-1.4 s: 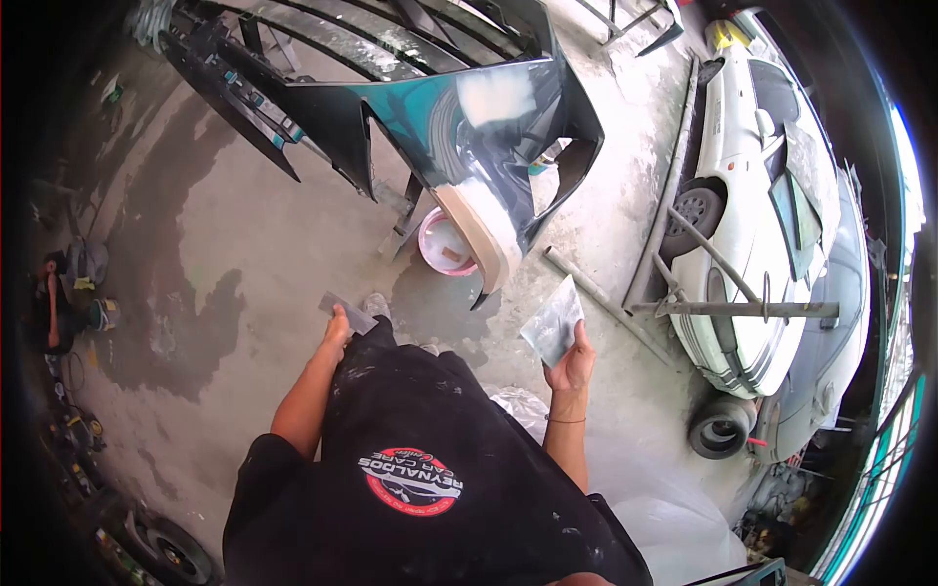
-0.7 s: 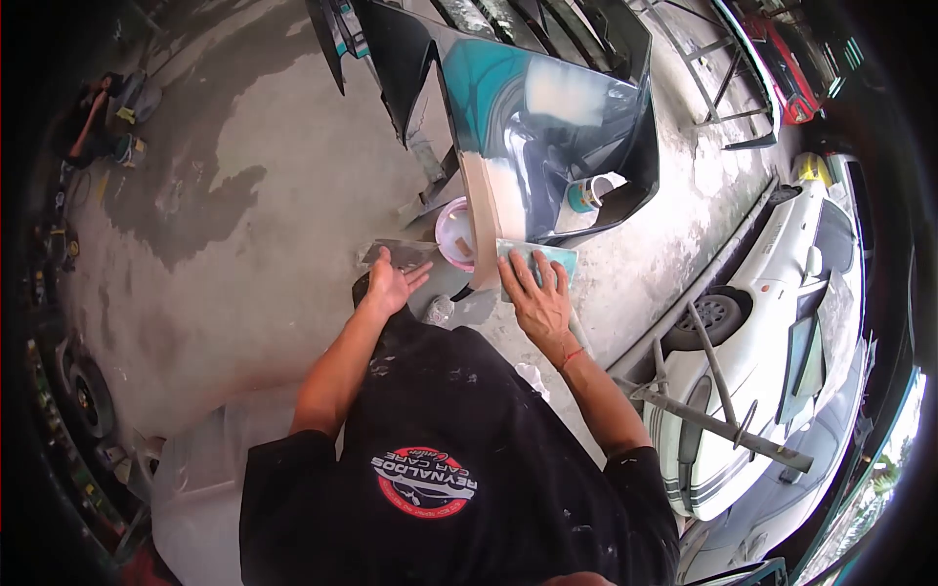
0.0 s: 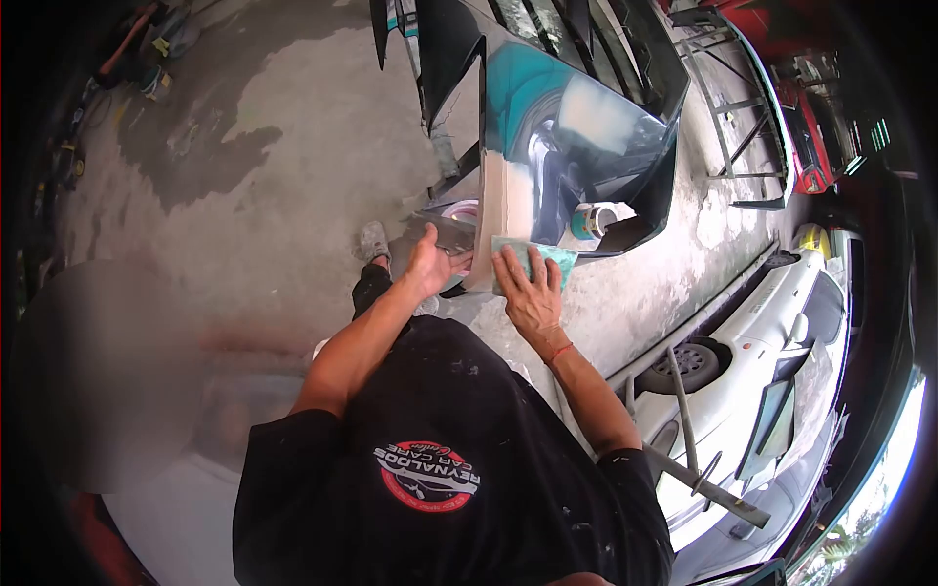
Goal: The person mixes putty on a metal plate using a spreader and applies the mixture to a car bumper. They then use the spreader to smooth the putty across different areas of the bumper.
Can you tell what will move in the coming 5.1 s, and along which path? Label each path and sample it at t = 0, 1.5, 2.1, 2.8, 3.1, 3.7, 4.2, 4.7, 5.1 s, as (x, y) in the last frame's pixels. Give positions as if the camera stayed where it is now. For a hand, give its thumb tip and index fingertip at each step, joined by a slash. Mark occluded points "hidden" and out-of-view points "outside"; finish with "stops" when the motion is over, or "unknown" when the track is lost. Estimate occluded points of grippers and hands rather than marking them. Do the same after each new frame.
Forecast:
thin metal putty spreader plate: (533, 265) (528, 258) (526, 238) (525, 235) (524, 231) (529, 227) (528, 222) (529, 221) (529, 211)
right hand: (517, 287)/(500, 255) (517, 280)/(493, 247) (513, 268)/(489, 234) (514, 267)/(487, 232) (514, 262)/(488, 227) (516, 254)/(491, 220) (516, 250)/(490, 217) (516, 248)/(490, 215) (515, 236)/(487, 200)

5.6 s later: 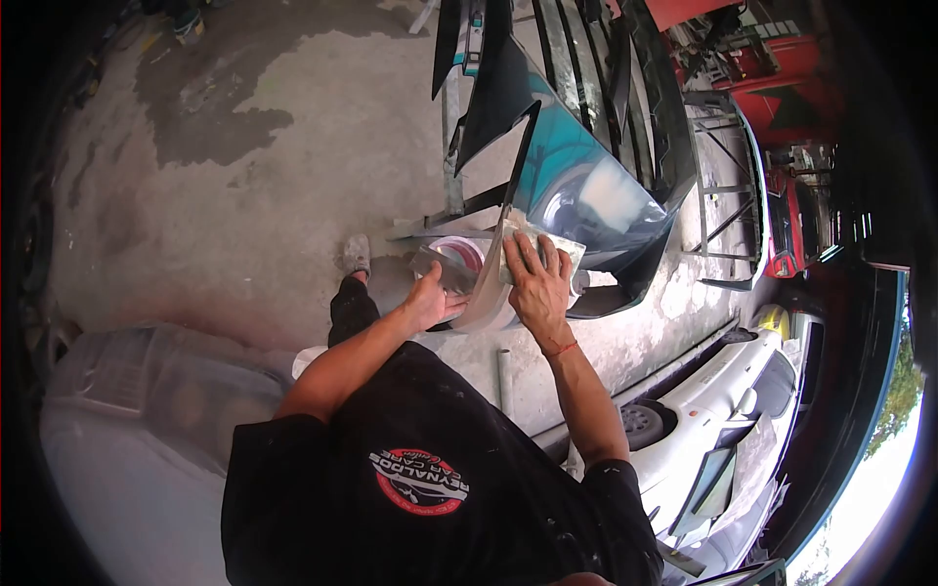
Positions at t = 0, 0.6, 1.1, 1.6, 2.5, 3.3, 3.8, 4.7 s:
thin metal putty spreader plate: (542, 253) (425, 230) (474, 291) (542, 283) (544, 255) (530, 261) (392, 279) (534, 311)
wide metal putty mixing plate: (443, 271) (386, 264) (373, 279) (386, 278) (390, 276) (380, 275) (357, 278) (361, 298)
left hand: (438, 258)/(466, 272) (385, 252)/(388, 258) (364, 266)/(368, 279) (385, 271)/(375, 276) (389, 267)/(383, 279) (378, 270)/(370, 276) (345, 270)/(361, 268) (362, 289)/(359, 288)
right hand: (525, 279)/(510, 241) (419, 261)/(393, 225) (469, 323)/(443, 285) (524, 302)/(511, 269) (529, 275)/(513, 238) (514, 278)/(495, 243) (393, 301)/(383, 272) (513, 332)/(503, 301)

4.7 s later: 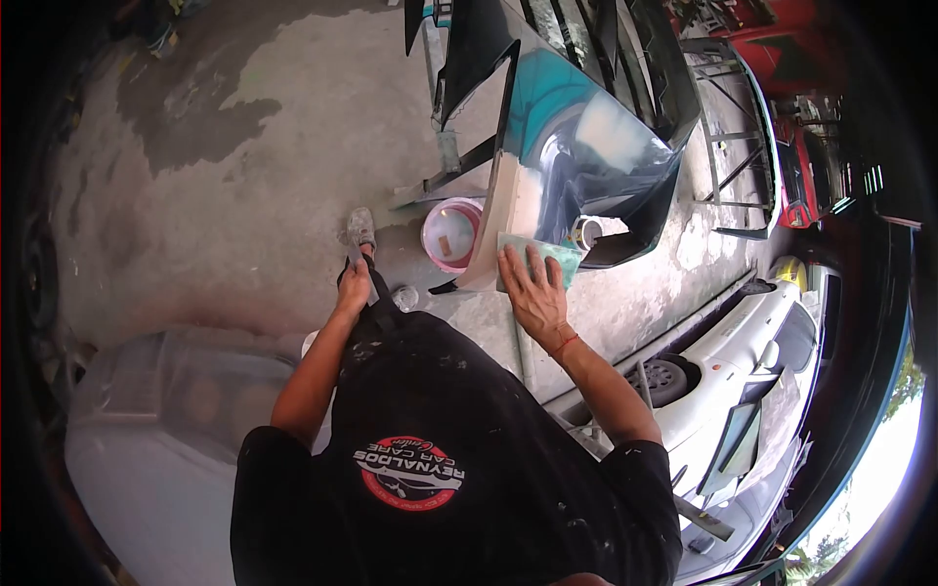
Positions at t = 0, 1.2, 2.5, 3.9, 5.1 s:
thin metal putty spreader plate: (538, 261) (534, 260) (530, 257) (536, 222) (416, 188)
wide metal putty mixing plate: (361, 268) (364, 260) (362, 260) (359, 260) (343, 240)
left hand: (360, 258)/(358, 258) (365, 254)/(365, 253) (362, 257)/(360, 258) (358, 258)/(359, 253) (348, 249)/(335, 233)
right hand: (518, 286)/(504, 253) (523, 282)/(502, 247) (519, 284)/(498, 248) (519, 245)/(499, 209) (430, 222)/(415, 180)

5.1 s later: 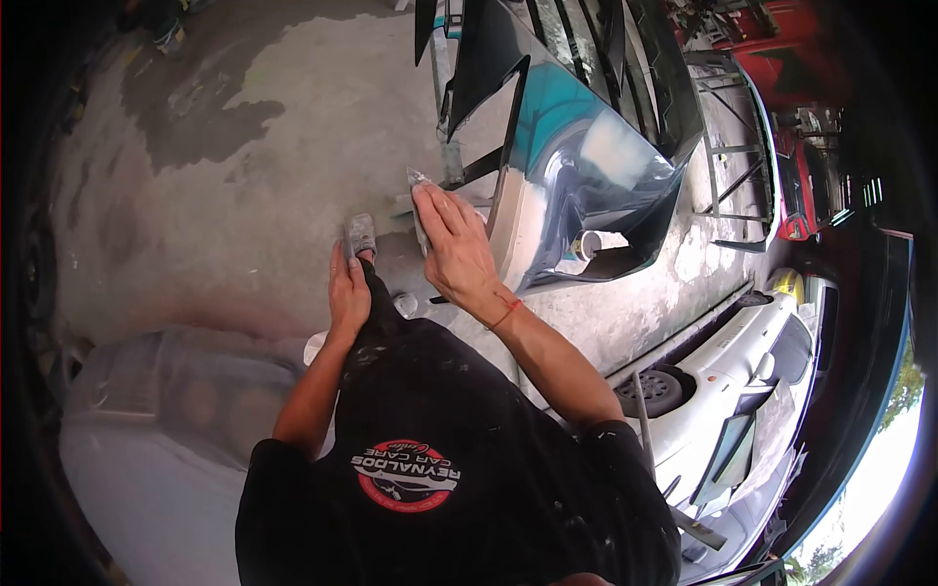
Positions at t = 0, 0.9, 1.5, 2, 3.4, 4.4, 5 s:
thin metal putty spreader plate: (424, 202) (448, 281) (408, 236) (441, 280) (509, 125) (501, 183) (484, 257)
wide metal putty mixing plate: (347, 249) (345, 252) (306, 301) (381, 280) (307, 267) (328, 271) (330, 275)
left hand: (352, 258)/(339, 241) (351, 246)/(371, 247) (303, 292)/(313, 309) (359, 260)/(368, 248) (301, 258)/(306, 258) (322, 262)/(326, 261) (323, 267)/(327, 264)
right hand: (436, 236)/(423, 195) (451, 305)/(443, 271) (414, 256)/(408, 231) (439, 260)/(457, 230) (507, 133)/(512, 125) (502, 194)/(508, 185) (490, 263)/(497, 262)

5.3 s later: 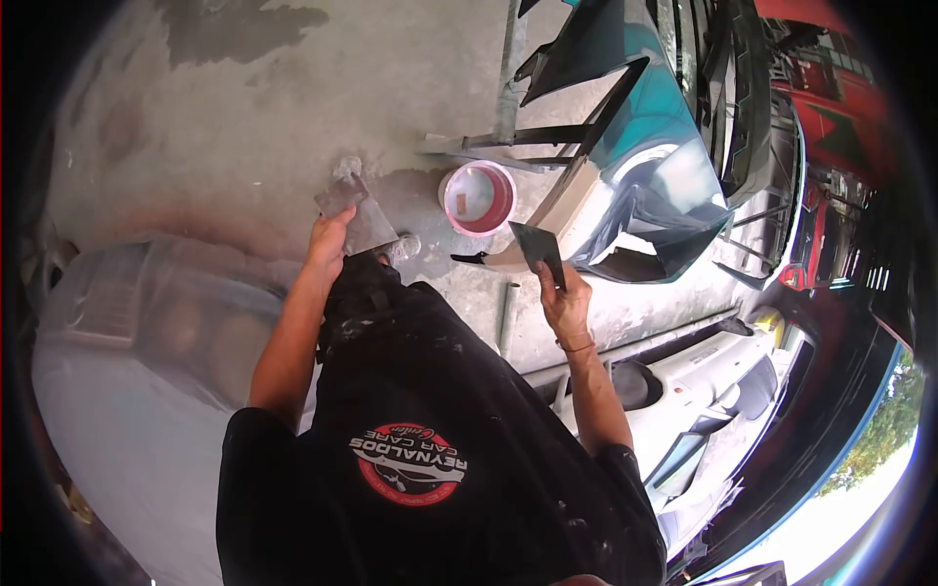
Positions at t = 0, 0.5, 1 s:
thin metal putty spreader plate: (539, 253) (542, 252) (523, 271)
wide metal putty mixing plate: (356, 215) (366, 225) (368, 231)
left hand: (353, 204)/(357, 202) (363, 214)/(363, 209) (364, 220)/(365, 217)
right hand: (543, 262)/(547, 258) (542, 267)/(544, 265) (528, 283)/(532, 273)

